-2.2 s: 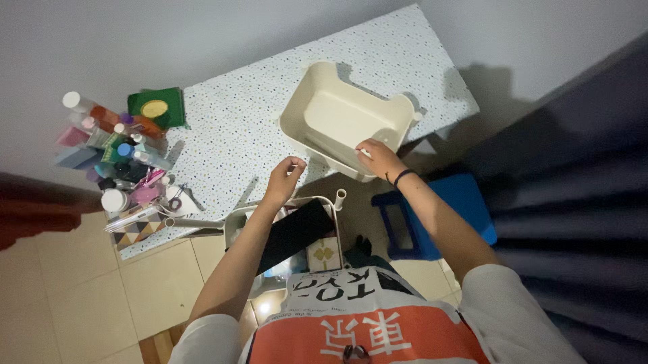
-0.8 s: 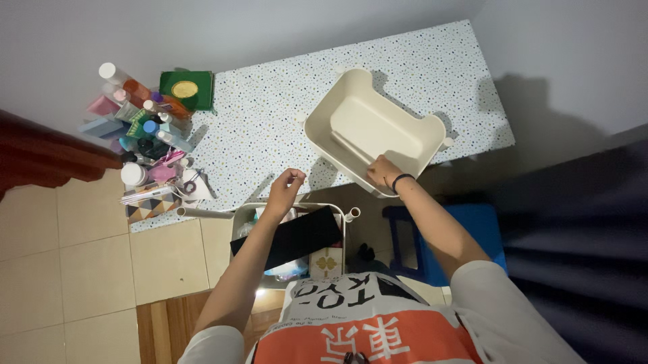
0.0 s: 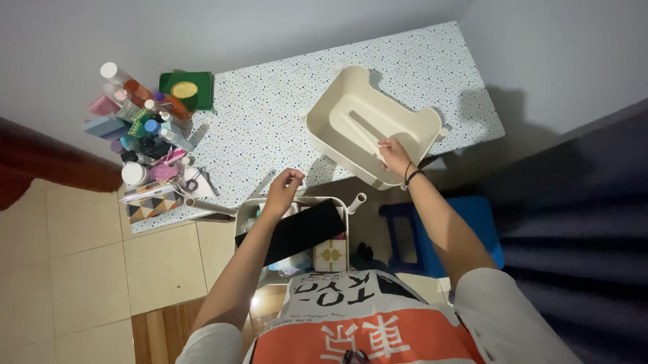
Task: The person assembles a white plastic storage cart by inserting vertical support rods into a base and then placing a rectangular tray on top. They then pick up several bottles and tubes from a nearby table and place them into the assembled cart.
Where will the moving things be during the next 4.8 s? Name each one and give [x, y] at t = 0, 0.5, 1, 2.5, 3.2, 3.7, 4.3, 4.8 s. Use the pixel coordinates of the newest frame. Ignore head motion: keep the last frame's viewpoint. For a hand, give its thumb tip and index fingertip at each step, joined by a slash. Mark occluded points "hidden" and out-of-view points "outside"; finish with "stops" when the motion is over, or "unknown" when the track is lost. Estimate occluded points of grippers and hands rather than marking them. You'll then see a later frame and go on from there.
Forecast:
cream support rod: [369, 138] [378, 132] [387, 150] [390, 243] [382, 243] [374, 236] [369, 240] [363, 241]
left hand: [299, 179]/[302, 178] [298, 180]/[300, 181] [289, 194]/[291, 195] [304, 275]/[308, 276] [303, 266]/[306, 268] [297, 259]/[300, 261] [295, 255]/[298, 256] [297, 253]/[301, 253]
right hand: [382, 149]/[379, 144] [390, 147]/[386, 144] [389, 172]/[384, 172] [369, 256]/[371, 252] [364, 250]/[361, 243] [360, 245]/[361, 238] [356, 249]/[356, 244] [353, 251]/[353, 244]

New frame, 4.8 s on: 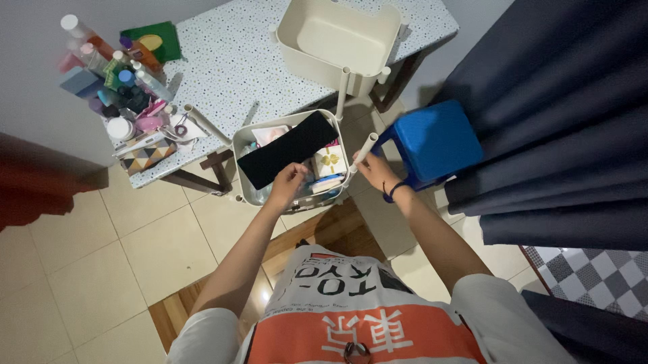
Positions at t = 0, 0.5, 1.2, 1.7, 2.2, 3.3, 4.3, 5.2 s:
left hand: [303, 173]/[307, 174] [306, 169]/[309, 169] [311, 167]/[314, 169] [311, 168]/[314, 169] [312, 168]/[314, 171] [311, 168]/[313, 171] [306, 157]/[308, 161] [295, 146]/[297, 149]
right hand: [356, 163]/[355, 158] [354, 167]/[357, 161] [351, 167]/[357, 164] [351, 167]/[355, 163] [350, 170]/[357, 165] [354, 139]/[354, 152] [352, 136]/[353, 152] [349, 166]/[353, 156]

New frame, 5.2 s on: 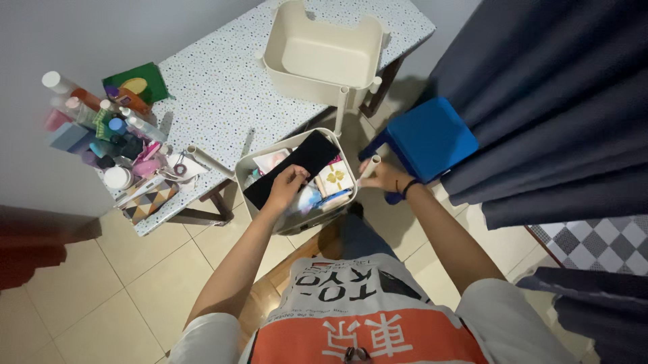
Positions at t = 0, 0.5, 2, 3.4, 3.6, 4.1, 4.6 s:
cream support rod: [368, 171] [381, 171] stops
cream support rod: hidden hidden hidden [339, 41] [334, 41] [329, 99] [316, 133]
left hand: [303, 174]/[306, 176] [302, 146]/[305, 148] [317, 111]/[318, 114] [308, 120]/[311, 123] [305, 127]/[308, 131] [272, 150]/[279, 152] [261, 173]/[251, 165]
right hand: [359, 184]/[361, 173] [373, 122]/[371, 117] [341, 112]/[346, 113] [361, 69]/[353, 73] [366, 68]/[360, 65] [371, 95]/[368, 87] [359, 129]/[362, 121]

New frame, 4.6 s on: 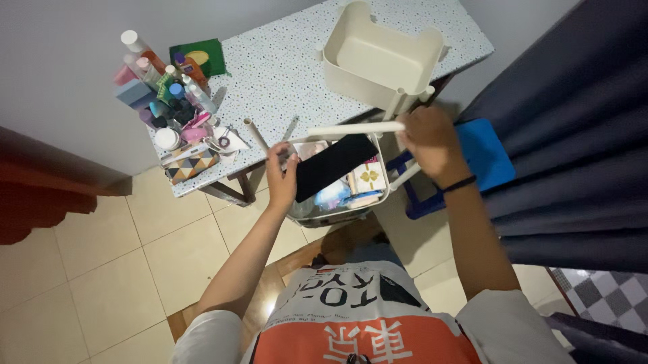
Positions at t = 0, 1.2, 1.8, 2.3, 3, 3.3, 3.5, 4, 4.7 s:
cream support rod: [356, 128] [278, 193] [256, 221] [268, 199] [276, 197] [277, 200] [276, 201] [279, 200] [283, 203]
left hand: [295, 157]/[286, 147] [290, 202]/[291, 197] [266, 204]/[269, 216] [279, 186]/[282, 201] [287, 184]/[280, 200] [288, 186]/[282, 200] [287, 187]/[282, 203] [288, 194]/[287, 199] [292, 198]/[291, 195]
right hand: [399, 133]/[404, 126] [360, 212]/[359, 180] [357, 229]/[352, 204] [344, 220]/[341, 199] [340, 219]/[337, 202] stops

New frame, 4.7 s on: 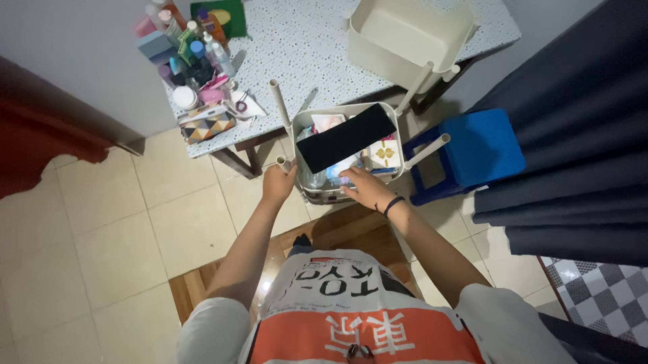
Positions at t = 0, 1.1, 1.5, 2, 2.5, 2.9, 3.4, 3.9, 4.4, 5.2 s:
cream support rod: [287, 170] [285, 168] [285, 166] [285, 164] [279, 151] [281, 162] stops
left hand: [296, 167]/[294, 164] [294, 154]/[293, 167] [294, 151]/[295, 156] [291, 150]/[291, 159] [292, 140]/[287, 139] [337, 157]/[333, 151] [358, 155]/[355, 149] [383, 137]/[382, 131] [388, 128]/[387, 125] [383, 92]/[377, 97]
right hand: [343, 188]/[341, 176] [347, 191]/[346, 179] [347, 190]/[345, 179] [349, 187]/[348, 176] [355, 180]/[355, 168] [358, 178]/[359, 167] [403, 160]/[400, 154] [442, 139]/[438, 134] [450, 129]/[446, 124] [436, 100]/[437, 95]

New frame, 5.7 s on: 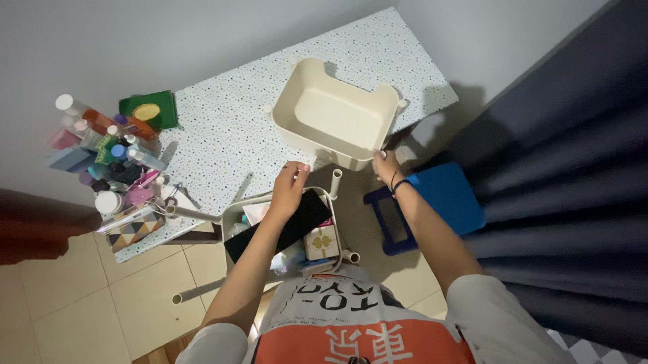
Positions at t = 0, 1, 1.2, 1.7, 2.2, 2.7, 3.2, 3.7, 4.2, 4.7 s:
cream plastic tray: [335, 114] [339, 118] [339, 120] [350, 84] [366, 106] [416, 151] [426, 235] [422, 308] [378, 344] outside
left hand: [307, 168]/[306, 171] [296, 169]/[299, 175] [294, 171]/[298, 177] [287, 183]/[293, 190] [280, 202]/[287, 204] [273, 219]/[279, 222] [250, 271]/[258, 273] [240, 315]/[250, 318] [245, 307]/[251, 307] [263, 309]/[266, 305]
right hand: [374, 153]/[374, 162] [369, 152]/[367, 162] [372, 150]/[369, 163] [385, 128]/[377, 136] [406, 140]/[394, 147] [434, 195]/[422, 198] [445, 258]/[433, 262] [459, 309]/[448, 316] [446, 307]/[452, 303] [378, 300]/[381, 280]

